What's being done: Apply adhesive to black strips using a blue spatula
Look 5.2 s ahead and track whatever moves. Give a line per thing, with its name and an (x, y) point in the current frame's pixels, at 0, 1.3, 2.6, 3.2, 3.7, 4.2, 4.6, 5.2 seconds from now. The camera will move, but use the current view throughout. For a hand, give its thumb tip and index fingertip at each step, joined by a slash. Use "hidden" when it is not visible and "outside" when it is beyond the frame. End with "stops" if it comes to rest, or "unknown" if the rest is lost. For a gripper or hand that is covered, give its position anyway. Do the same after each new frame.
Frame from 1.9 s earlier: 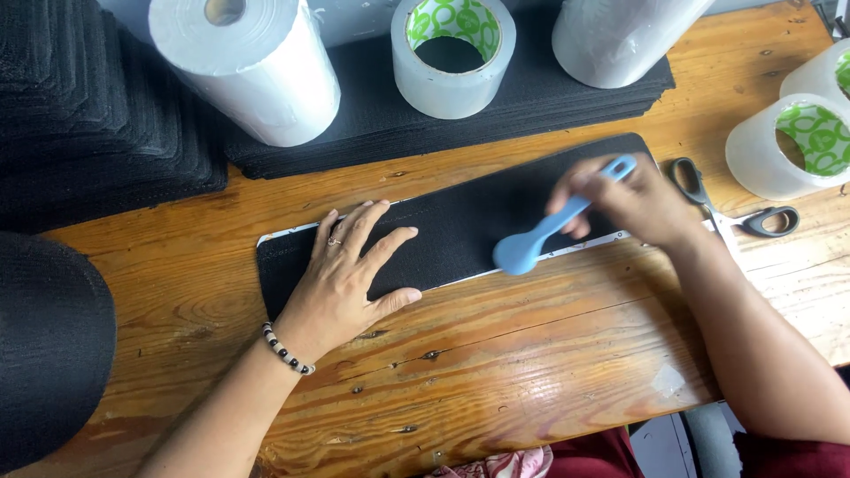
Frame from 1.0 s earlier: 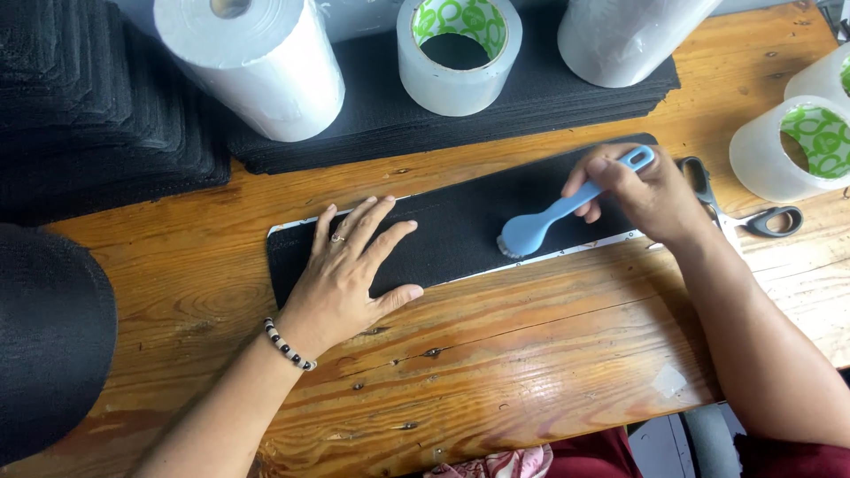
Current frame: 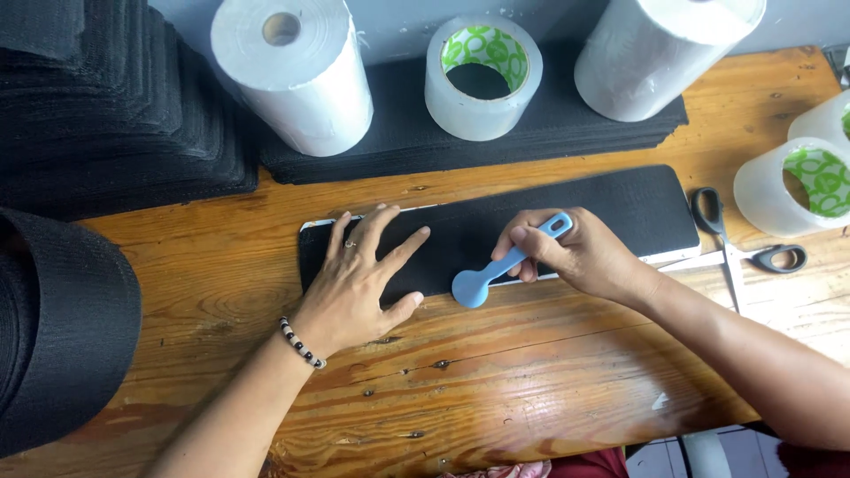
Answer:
blue plastic spatula: (510, 259) (545, 194) (499, 209) (532, 200) (524, 217) (543, 215) (505, 246) (541, 233)
left hand: (422, 298)/(426, 234) (429, 293)/(420, 220) (420, 295)/(411, 216) stops
right hand: (511, 231)/(502, 258) (575, 161)/(555, 184) (523, 187)/(505, 205) (560, 166)/(540, 188) (545, 179)/(526, 202) (562, 174)/(545, 198) (519, 218)/(508, 235) (550, 193)/(540, 220)

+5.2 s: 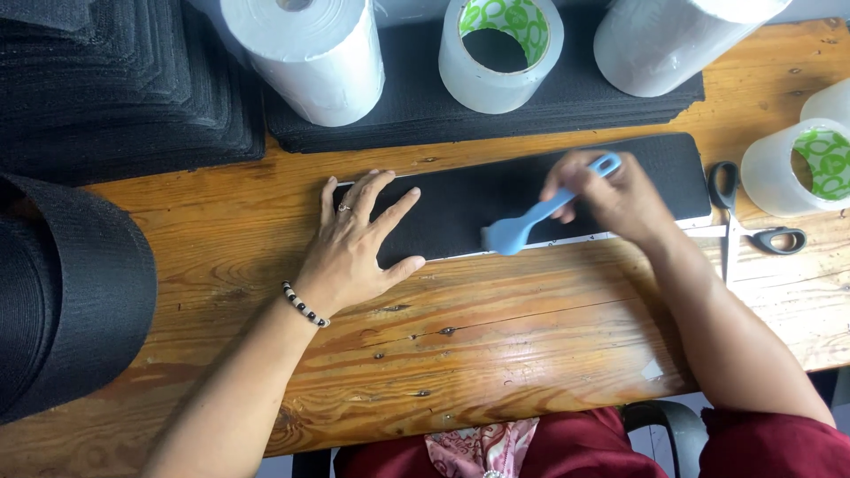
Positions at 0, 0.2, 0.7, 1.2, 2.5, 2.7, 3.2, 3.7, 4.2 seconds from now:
blue plastic spatula: (547, 207) (561, 202) (574, 191) (548, 189) (532, 150) (534, 153) (531, 151) (530, 153) (504, 165)
left hand: (423, 262)/(418, 193) (422, 260)/(418, 191) (430, 262)/(411, 189) (415, 260)/(408, 192) (407, 255)/(394, 179) (375, 231)/(362, 165) (349, 220)/(342, 175) (344, 215)/(344, 176) (352, 231)/(350, 177)
right hand: (559, 168)/(547, 194) (571, 164)/(558, 189) (590, 146)/(577, 176) (568, 158)/(557, 176) (560, 120)/(538, 140) (563, 122)/(543, 141) (558, 123)/(538, 140) (558, 125)/(535, 142) (527, 144)/(508, 157)

